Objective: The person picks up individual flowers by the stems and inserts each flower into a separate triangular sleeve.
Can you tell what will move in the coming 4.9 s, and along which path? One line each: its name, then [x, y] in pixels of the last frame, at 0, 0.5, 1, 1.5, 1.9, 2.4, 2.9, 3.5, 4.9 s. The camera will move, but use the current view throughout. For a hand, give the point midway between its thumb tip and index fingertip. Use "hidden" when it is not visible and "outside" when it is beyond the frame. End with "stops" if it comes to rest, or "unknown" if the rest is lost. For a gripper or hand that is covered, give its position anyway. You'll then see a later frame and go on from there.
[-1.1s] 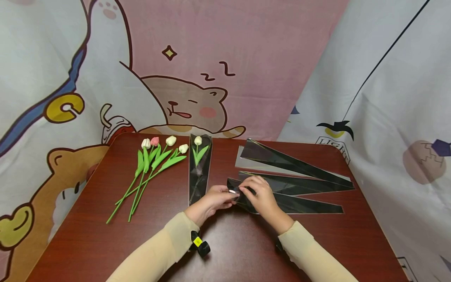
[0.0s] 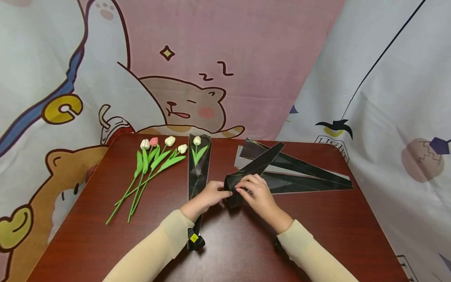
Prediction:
black triangular flower sleeve: [254, 169] [266, 178] [264, 188] [258, 189] [271, 193] [272, 197] [274, 199] [273, 201] [294, 206]
left hand: [235, 195] [236, 194] [227, 195] [214, 193] [222, 191] [231, 192] [231, 192] [226, 190] [141, 172]
right hand: [239, 190] [240, 192] [242, 192] [250, 201] [241, 191] [231, 189] [234, 187] [235, 185] [259, 182]

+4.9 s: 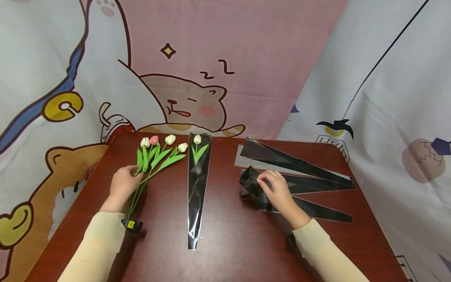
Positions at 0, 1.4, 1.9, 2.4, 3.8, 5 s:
black triangular flower sleeve: [294, 205] [295, 205] [296, 206] [292, 205] [277, 203] [273, 205]
white tulip: [137, 172] [126, 165] [125, 149] [134, 144] [190, 157] [199, 159]
left hand: [141, 171] [117, 182] [123, 168] [158, 163] [214, 173] [220, 173]
right hand: [260, 182] [260, 183] [260, 183] [256, 183] [238, 183] [235, 183]

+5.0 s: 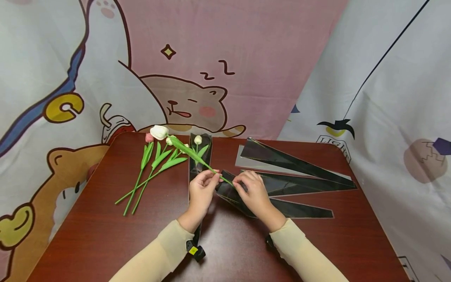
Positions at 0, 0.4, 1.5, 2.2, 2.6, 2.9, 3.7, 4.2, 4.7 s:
black triangular flower sleeve: [273, 205] [273, 207] [274, 205] [274, 207] [272, 203] [270, 195] [270, 200] stops
white tulip: [199, 160] [196, 160] [192, 167] [193, 166] [200, 166] [201, 166] [205, 167] [206, 171] [209, 173]

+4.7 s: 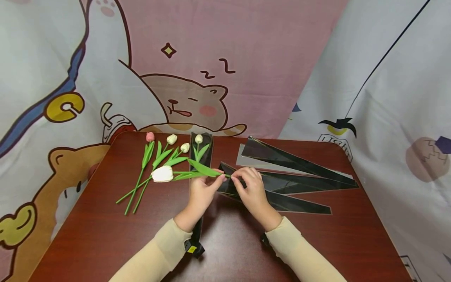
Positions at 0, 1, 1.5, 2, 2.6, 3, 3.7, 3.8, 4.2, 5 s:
white tulip: [210, 172] [216, 172] [219, 173] [221, 172] [223, 174] [224, 173] [229, 178] [229, 178] [231, 178] [233, 178]
left hand: [226, 174] [227, 172] [217, 167] [210, 167] [202, 164] [204, 163] [213, 168] [213, 169] [217, 171] [205, 168]

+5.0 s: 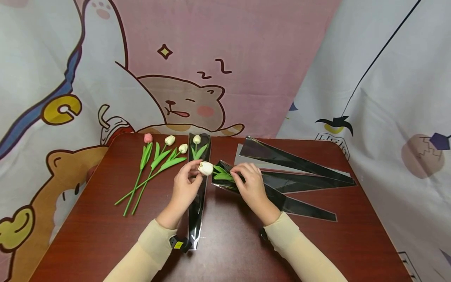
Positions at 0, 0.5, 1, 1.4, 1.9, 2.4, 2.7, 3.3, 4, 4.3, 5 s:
black triangular flower sleeve: [271, 197] [270, 195] [269, 196] [269, 194] [269, 194] [267, 194] [266, 192] [242, 183] [231, 180] [225, 180] [214, 186]
white tulip: [231, 178] [231, 177] [230, 179] [230, 181] [230, 181] [229, 180] [229, 177] [231, 176] [223, 167] [220, 160] [213, 167]
left hand: [203, 168] [211, 169] [214, 171] [217, 171] [215, 171] [221, 184] [220, 178] [203, 167] [223, 177] [214, 167] [207, 166]
right hand: [233, 173] [232, 172] [230, 172] [229, 172] [229, 170] [228, 168] [231, 167] [253, 181] [241, 177] [235, 172] [224, 180]

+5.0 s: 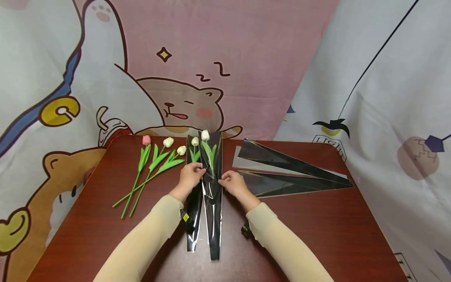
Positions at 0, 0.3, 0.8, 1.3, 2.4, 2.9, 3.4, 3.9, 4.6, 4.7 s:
black triangular flower sleeve: [292, 185] [292, 185] [292, 185] [292, 185] [291, 184] [290, 184] [290, 190] [287, 189] [285, 192] [285, 192]
left hand: [206, 168] [205, 168] [201, 171] [202, 170] [234, 186] [239, 185] [243, 182] [239, 184] stops
right hand: [222, 181] [221, 182] [221, 180] [222, 182] [253, 185] [253, 186] [249, 189] [244, 185] stops

